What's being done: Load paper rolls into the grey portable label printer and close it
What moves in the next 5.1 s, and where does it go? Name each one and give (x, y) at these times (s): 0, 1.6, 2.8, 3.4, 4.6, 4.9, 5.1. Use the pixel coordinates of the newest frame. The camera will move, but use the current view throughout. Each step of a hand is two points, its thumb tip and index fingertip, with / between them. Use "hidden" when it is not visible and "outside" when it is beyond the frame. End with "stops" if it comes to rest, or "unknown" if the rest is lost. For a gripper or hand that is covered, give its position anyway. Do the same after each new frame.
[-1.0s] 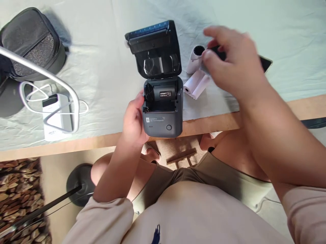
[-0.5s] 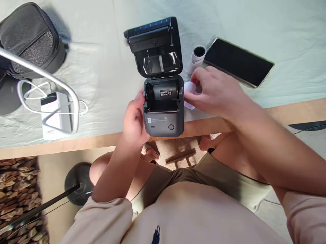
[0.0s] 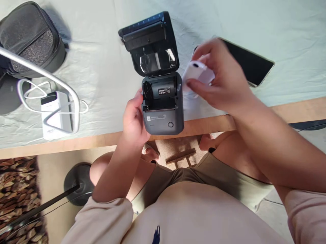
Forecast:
grey portable label printer: (162, 103) hidden (171, 106) (172, 107) (167, 103) (173, 101) (174, 99)
pinkish paper roll with narrow core: (198, 74) (168, 104) (174, 121) (173, 124) (163, 122) (169, 110) (175, 99)
right hand: (190, 86)/(192, 66) (179, 109)/(181, 108) (188, 88)/(181, 63) (170, 110)/(169, 84) (171, 121)/(173, 66) (179, 95)/(187, 58) (208, 60)/(219, 73)

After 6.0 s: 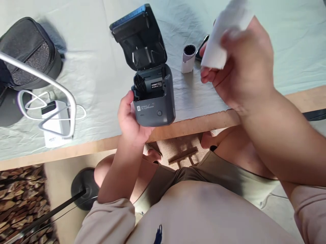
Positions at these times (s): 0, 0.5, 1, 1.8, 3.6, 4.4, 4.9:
grey portable label printer: (154, 96) (153, 97) (154, 97) (155, 97) (165, 99) (161, 107) (159, 106)
pinkish paper roll with narrow core: (224, 37) (182, 90) stops
white paper roll with wide black core: (188, 58) (188, 58) (199, 48) (222, 23) (167, 104) (161, 126) (157, 125)
left hand: (131, 89)/(148, 86) (130, 90)/(147, 86) (131, 91)/(149, 88) (134, 91)/(150, 86) (170, 116)/(156, 87) (138, 93)/(161, 90) (143, 91)/(156, 91)
right hand: (215, 40)/(218, 34) (181, 78)/(182, 63) unknown

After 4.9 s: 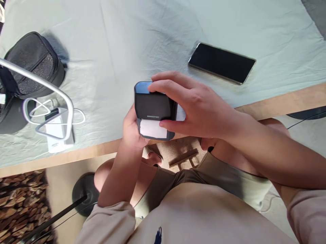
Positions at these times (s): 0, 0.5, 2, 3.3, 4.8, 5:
grey portable label printer: (154, 110) (156, 113) (160, 105) (160, 105) (161, 106) (160, 109)
pinkish paper roll with narrow core: (181, 113) (181, 113) (181, 113) (185, 80) (169, 73) (164, 91)
white paper roll with wide black core: (153, 129) (156, 134) (205, 48) (184, 68) stops
right hand: (165, 117)/(148, 92) (162, 121)/(143, 96) (201, 47)/(206, 42) (188, 89)/(194, 67) (171, 86)/(164, 70) (166, 97)/(162, 85)

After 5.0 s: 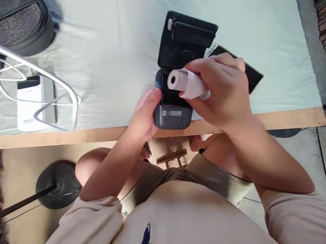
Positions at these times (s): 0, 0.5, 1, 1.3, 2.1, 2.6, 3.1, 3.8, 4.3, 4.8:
grey portable label printer: (173, 102) (170, 98) (173, 97) (171, 101) (173, 101) (179, 101) (172, 99) (161, 94) (163, 95) (167, 96)
pinkish paper roll with narrow core: (186, 83) (171, 98) (175, 102) (169, 120) (169, 121) (182, 99) (185, 96) (188, 92) stops
white paper roll with wide black core: (212, 63) (212, 63) (212, 63) (212, 63) (212, 63) (212, 63) (211, 66) (209, 69) (220, 55) (235, 47)
left hand: (160, 84)/(174, 87) (152, 85)/(168, 85) (176, 112)/(167, 84) (164, 97)/(168, 84) (151, 85)/(167, 90) (164, 91)/(175, 89) (153, 84)/(166, 87) (139, 80)/(158, 84) (140, 82)/(158, 85) (146, 81)/(163, 85)
right hand: (184, 90)/(182, 77) (176, 105)/(173, 102) unknown

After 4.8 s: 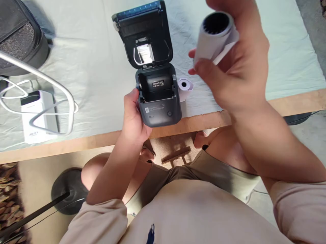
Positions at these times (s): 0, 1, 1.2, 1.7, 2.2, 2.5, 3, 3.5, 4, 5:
grey portable label printer: (158, 96) (165, 98) (164, 99) (161, 101) (162, 99) (162, 99) (170, 104) (161, 97) stops
white paper roll with wide black core: (215, 37) (165, 103) (168, 115) (161, 122) (163, 118) (163, 117) (174, 107) (189, 82) (203, 57) hidden
left hand: (135, 84)/(153, 85) (165, 103)/(156, 82) (167, 112)/(158, 84) (150, 93)/(162, 93) (138, 82)/(160, 85) (141, 84)/(161, 85) (158, 93)/(168, 92) (138, 83)/(160, 81) (138, 83)/(160, 83) (140, 82)/(162, 81)
right hand: (197, 67)/(195, 21) (177, 88)/(179, 99) (185, 69)/(187, 54) (163, 104)/(162, 70) (170, 107)/(160, 69) (167, 102)/(172, 69) (180, 104)/(176, 96) unknown

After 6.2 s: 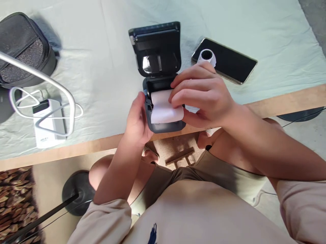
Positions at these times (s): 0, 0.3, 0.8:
pinkish paper roll with narrow core: (165, 103) (168, 107) (168, 125)
left hand: (143, 87)/(163, 89) (165, 108)/(162, 92) (159, 105)/(161, 88)
right hand: (178, 107)/(172, 107) (198, 81)/(192, 63) (166, 107)/(163, 79)

